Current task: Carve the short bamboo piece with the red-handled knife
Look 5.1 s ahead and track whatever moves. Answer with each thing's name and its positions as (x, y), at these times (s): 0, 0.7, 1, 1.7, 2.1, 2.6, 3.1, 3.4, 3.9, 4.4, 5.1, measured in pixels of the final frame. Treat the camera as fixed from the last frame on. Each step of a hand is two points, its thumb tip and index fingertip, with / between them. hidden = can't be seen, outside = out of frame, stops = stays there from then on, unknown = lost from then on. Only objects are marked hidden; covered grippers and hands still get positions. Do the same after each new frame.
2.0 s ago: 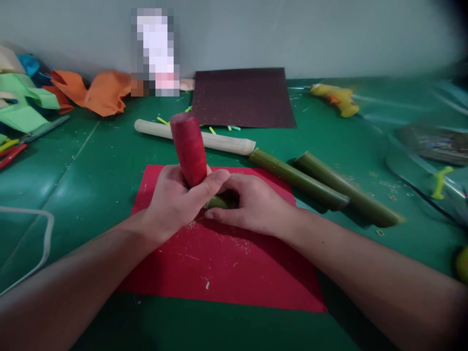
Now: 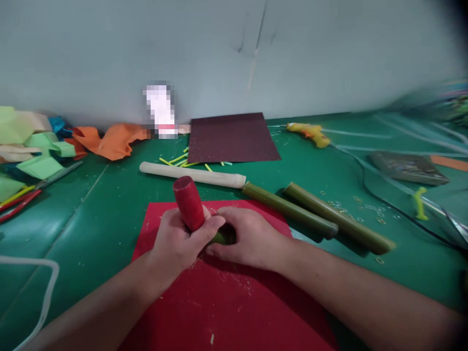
red-handled carving knife: (193, 214) (195, 215) (194, 213) (195, 208) (195, 211) (201, 206) (190, 204) (197, 208) (187, 203) (194, 208) (184, 211)
left hand: (220, 216)/(208, 233) (220, 218)/(207, 235) (221, 216)/(207, 236) (220, 213)/(208, 231) (218, 212)/(207, 233) (223, 212)/(210, 228) (216, 208)/(206, 225) (221, 211)/(208, 228) (217, 206)/(207, 219) (221, 212)/(208, 223) (216, 207)/(207, 220)

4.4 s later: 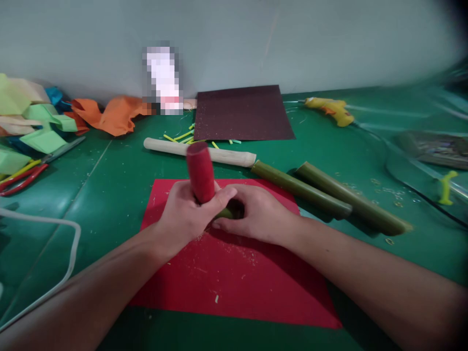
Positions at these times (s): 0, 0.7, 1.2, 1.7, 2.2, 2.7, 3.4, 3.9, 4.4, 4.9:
red-handled carving knife: (203, 183) (192, 185) (205, 186) (195, 181) (196, 181) (202, 183) (203, 185) (195, 181) (193, 181) (202, 189)
left hand: (230, 187)/(216, 199) (226, 183)/(216, 195) (232, 190)/(214, 208) (224, 187)/(212, 204) (227, 187)/(218, 201) (231, 191)/(217, 207) (232, 192)/(214, 210) (227, 186)/(211, 204) (227, 188)/(217, 200) (230, 194)/(214, 213)

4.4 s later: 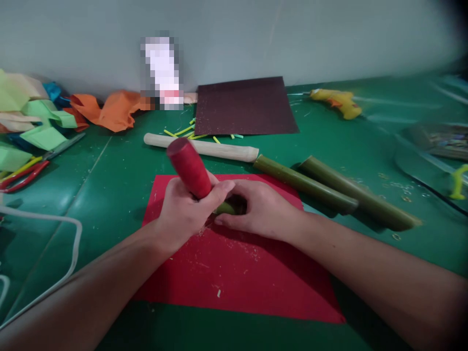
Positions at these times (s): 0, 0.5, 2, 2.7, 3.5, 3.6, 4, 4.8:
red-handled carving knife: (195, 176) (203, 185) (206, 174) (197, 166) (200, 166) (199, 165) (187, 161) (181, 174)
left hand: (228, 183)/(218, 195) (232, 189)/(215, 208) (232, 182)/(220, 195) (225, 169)/(210, 185) (229, 171)/(214, 187) (227, 171)/(214, 186) (211, 167)/(197, 183) (209, 175)/(202, 191)

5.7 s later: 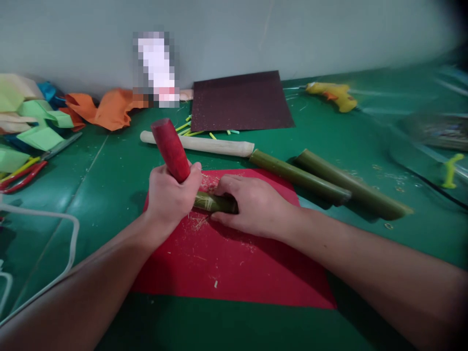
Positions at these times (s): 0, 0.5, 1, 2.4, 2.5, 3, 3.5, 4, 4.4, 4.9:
red-handled carving knife: (176, 161) (170, 167) (185, 176) (146, 165) (149, 162) (133, 161) (115, 155) (127, 155) (179, 162) (189, 169)
short green bamboo piece: (213, 204) (214, 200) (220, 202) (210, 216) (211, 216) (211, 209) (211, 224) (209, 217) (211, 211) (215, 207)
left hand: (198, 164)/(187, 183) (198, 166)/(193, 184) (215, 176)/(206, 194) (180, 151)/(188, 179) (177, 148)/(186, 176) (152, 142)/(173, 170) (137, 135)/(161, 165) (157, 137)/(171, 169) (210, 163)/(199, 188) (220, 174)/(211, 192)
right hand: (214, 213)/(217, 199) (212, 211)/(218, 199) (209, 209)/(213, 201) (216, 205)/(213, 193) (224, 200)/(211, 199) (216, 207)/(206, 215) (220, 220)/(201, 211) (217, 223)/(212, 208) (213, 221)/(214, 203) (214, 213)/(214, 202)

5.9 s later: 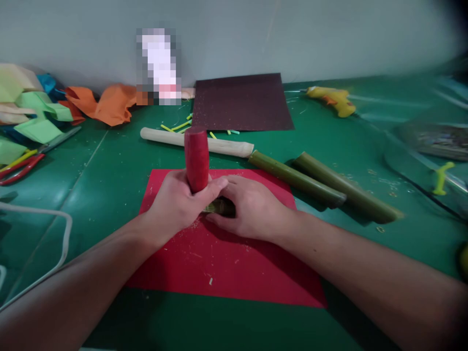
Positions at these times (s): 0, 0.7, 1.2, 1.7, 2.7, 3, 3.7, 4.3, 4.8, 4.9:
red-handled carving knife: (197, 173) (192, 170) (187, 168) (187, 170) (189, 163) (187, 165) (178, 188) (182, 172) (174, 166) (173, 165)
short green bamboo piece: (216, 207) (216, 205) (214, 203) (216, 204) (210, 204) (211, 204) (216, 204) (212, 203) (207, 202) (206, 202)
left hand: (223, 181)/(210, 194) (221, 178)/(210, 194) (218, 176)/(209, 188) (219, 175)/(208, 192) (199, 165)/(203, 196) (203, 172)/(204, 191) (211, 180)/(204, 190) (206, 163)/(195, 184) (188, 155)/(187, 174) (188, 155)/(187, 173)

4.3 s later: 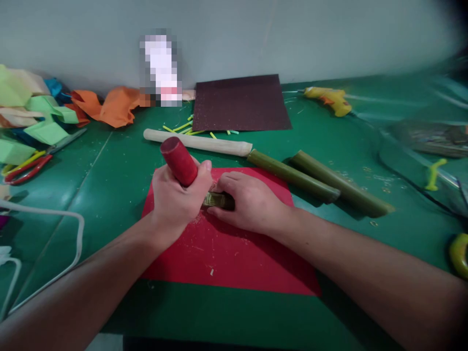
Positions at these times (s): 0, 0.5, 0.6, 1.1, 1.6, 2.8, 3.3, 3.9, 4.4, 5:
red-handled carving knife: (185, 170) (177, 164) (176, 164) (179, 166) (170, 166) (181, 166) (181, 167) (180, 166) (187, 164) (194, 157)
left hand: (207, 161)/(197, 181) (190, 154)/(189, 172) (190, 154)/(189, 171) (190, 156)/(190, 169) (195, 158)/(190, 172) (200, 163)/(194, 171) (200, 166)/(194, 173) (208, 162)/(199, 177) (213, 162)/(203, 183) (218, 165)/(207, 181)
right hand: (210, 207)/(217, 198) (211, 206)/(215, 195) (211, 206)/(215, 195) (212, 207)/(216, 195) (212, 208)/(218, 197) (210, 207)/(216, 196) (210, 207)/(216, 196) (211, 206)/(214, 195) (211, 202)/(216, 193) (210, 201)/(212, 190)

